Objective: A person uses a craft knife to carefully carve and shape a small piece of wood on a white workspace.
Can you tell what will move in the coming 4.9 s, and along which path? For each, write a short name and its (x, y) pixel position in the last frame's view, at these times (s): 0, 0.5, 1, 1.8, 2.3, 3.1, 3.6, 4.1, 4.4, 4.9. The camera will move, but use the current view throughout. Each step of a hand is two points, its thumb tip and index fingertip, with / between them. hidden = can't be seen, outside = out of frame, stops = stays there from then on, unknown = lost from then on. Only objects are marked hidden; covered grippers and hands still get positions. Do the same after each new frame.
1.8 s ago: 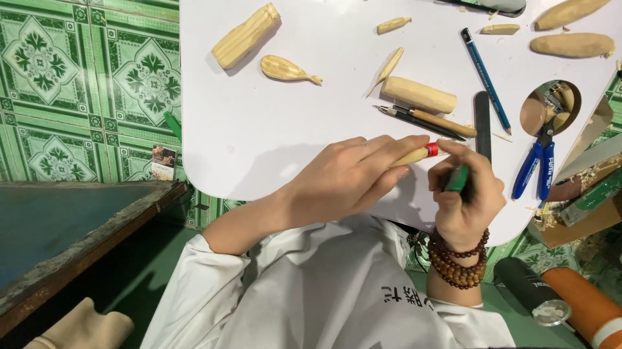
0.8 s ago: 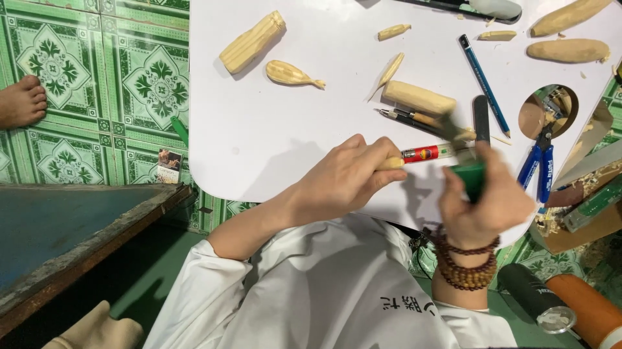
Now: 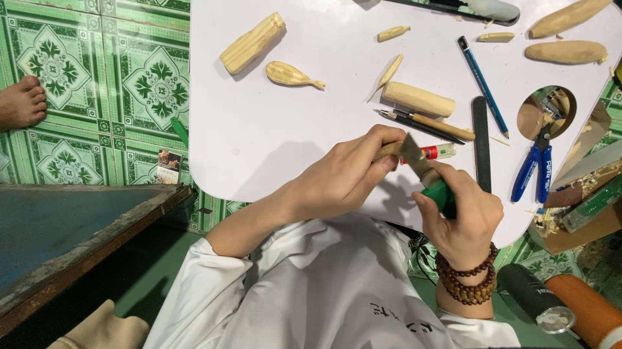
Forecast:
green-handled craft knife: (431, 179) (414, 174) (441, 170) (424, 193) (411, 187) (413, 185) (403, 178) (407, 181) (403, 181) (425, 164)
small tapered wood piece: (389, 150) (395, 151) (387, 153) (387, 163) stops
left hand: (389, 160)/(402, 145) (396, 166)/(401, 159) (390, 160)/(401, 150) (394, 188)/(414, 162) (401, 190)/(402, 169) (405, 190)/(392, 173) (401, 180)/(389, 169) (400, 185)/(390, 163) (401, 186)/(397, 164) (401, 176)/(383, 168)
right hand: (418, 193)/(434, 164) (406, 186)/(428, 156) (435, 187)/(444, 152) (409, 203)/(420, 182) (399, 200)/(415, 168) (399, 199)/(414, 164) (396, 195)/(412, 162) (396, 197)/(409, 163) (395, 196)/(408, 163) (408, 181)/(431, 153)

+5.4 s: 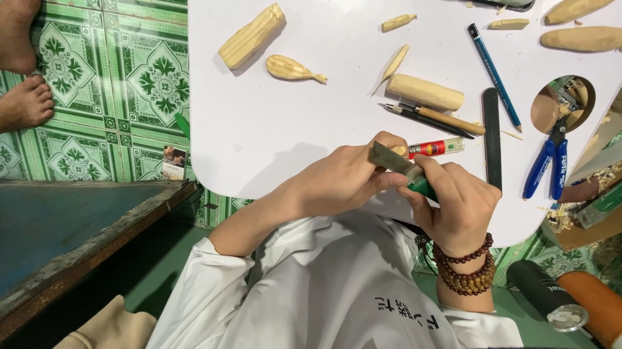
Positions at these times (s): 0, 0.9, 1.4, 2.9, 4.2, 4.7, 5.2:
green-handled craft knife: (414, 173) (423, 180) (421, 177) (423, 162) (416, 161) (456, 156) (416, 167)
small tapered wood piece: (397, 151) (385, 156) (400, 152) (385, 147) (404, 142) (394, 135) (401, 140)
left hand: (403, 172)/(405, 152) (395, 166)/(403, 151) (397, 168)/(417, 139) (401, 161)/(402, 147) (404, 155)/(417, 129) (393, 145)/(415, 123) (396, 162)/(418, 118)
right hand: (403, 189)/(416, 156) (405, 191)/(418, 165) (407, 191)/(424, 159) (409, 177)/(432, 147) (401, 174)/(425, 149) (439, 169)/(460, 142) (405, 180)/(424, 147)

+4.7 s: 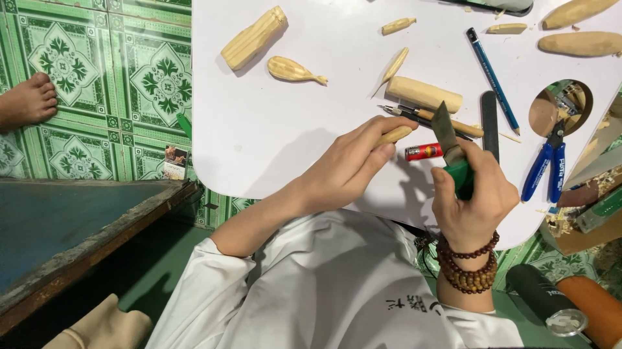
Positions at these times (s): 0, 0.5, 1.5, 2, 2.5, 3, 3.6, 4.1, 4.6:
green-handled craft knife: (454, 157) (414, 168) (413, 168) (450, 159) (409, 173) (441, 157) (421, 163) (420, 162) (425, 157)
left hand: (391, 145)/(413, 123) (393, 162)/(416, 119) (399, 170)/(406, 145) (401, 165)/(411, 131) (395, 173)/(416, 116) (395, 151)/(409, 131) (396, 160)/(415, 117) (395, 151)/(402, 129) (391, 161)/(407, 104)
right hand: (436, 169)/(458, 144) (403, 180)/(422, 148) (401, 186)/(419, 148) (434, 173)/(455, 143) (399, 188)/(417, 154) (422, 172)/(448, 143) (408, 177)/(429, 147) (408, 174)/(434, 147) (409, 172)/(430, 142)

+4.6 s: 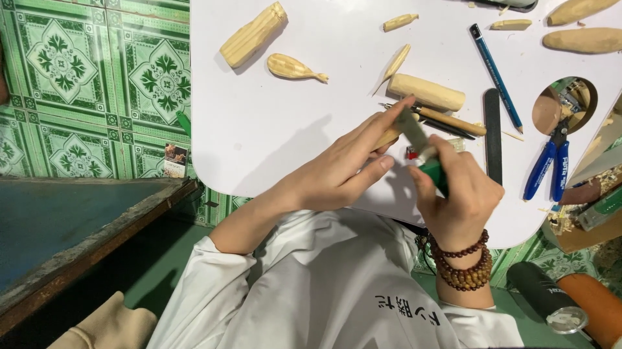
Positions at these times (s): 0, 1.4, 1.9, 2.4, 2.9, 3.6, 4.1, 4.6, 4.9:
green-handled craft knife: (427, 155) (430, 154) (465, 143) (434, 163) (452, 174) (393, 165) (421, 149) (398, 156) (404, 163)
small tapered wood piece: (388, 137) (393, 127) (403, 138) (380, 125) (377, 147) (402, 118) (395, 126) (389, 120) (393, 128)
left hand: (392, 160)/(408, 101) (398, 153)/(413, 99) (402, 157)/(421, 124) (374, 135)/(392, 117) (374, 160)/(380, 136) (365, 136)/(391, 105) (370, 147)/(392, 113) (372, 147)/(398, 111) (376, 152)/(404, 112)
right hand: (410, 170)/(431, 140) (412, 168)/(436, 138) (449, 149)/(474, 129) (395, 162)/(408, 147) (411, 154)/(417, 154) (384, 177)/(397, 131) (405, 157)/(433, 119) (380, 165)/(408, 129) (387, 173)/(411, 136)

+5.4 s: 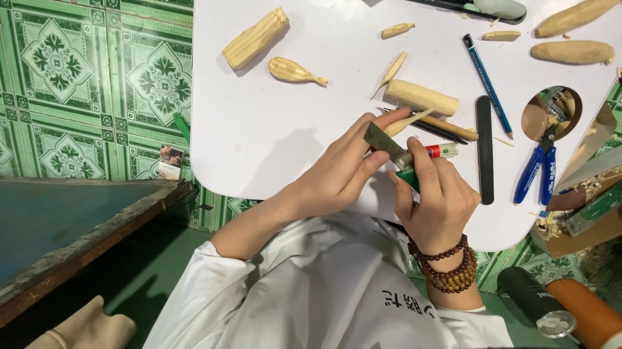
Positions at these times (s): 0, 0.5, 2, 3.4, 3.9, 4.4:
green-handled craft knife: (402, 161) (410, 160) (405, 155) (405, 153) (398, 151) (465, 156)
small tapered wood piece: (400, 124) (408, 135) (411, 123) (395, 117) (396, 114) (396, 133)
left hand: (382, 149)/(406, 108) (393, 155)/(404, 124) (399, 147)/(411, 109) (378, 139)/(392, 101) (385, 138)/(397, 99) (377, 145)/(392, 107)
right hand: (390, 170)/(409, 139) (396, 167)/(418, 136) (388, 164)/(414, 136) (392, 161)/(413, 130) (384, 160)/(405, 131) (438, 167)/(456, 135)

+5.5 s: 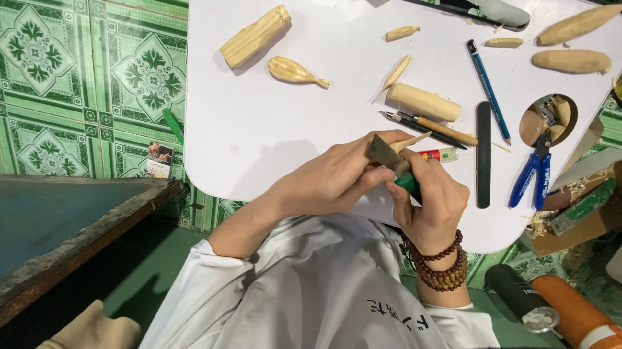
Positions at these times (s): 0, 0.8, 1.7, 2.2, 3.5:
green-handled craft knife: (400, 168) (477, 149) (464, 155) (416, 160) (386, 169)
small tapered wood piece: (400, 145) (388, 143) (361, 153) (338, 131) (340, 135)
left hand: (392, 161)/(416, 130) (380, 151)/(402, 132) (371, 164)/(375, 160) (334, 132)/(334, 125) (335, 142)/(333, 133)
right hand: (386, 182)/(401, 152) (458, 159)/(476, 135) (446, 168)/(473, 139) (412, 174)/(411, 148) (390, 172)/(395, 135)

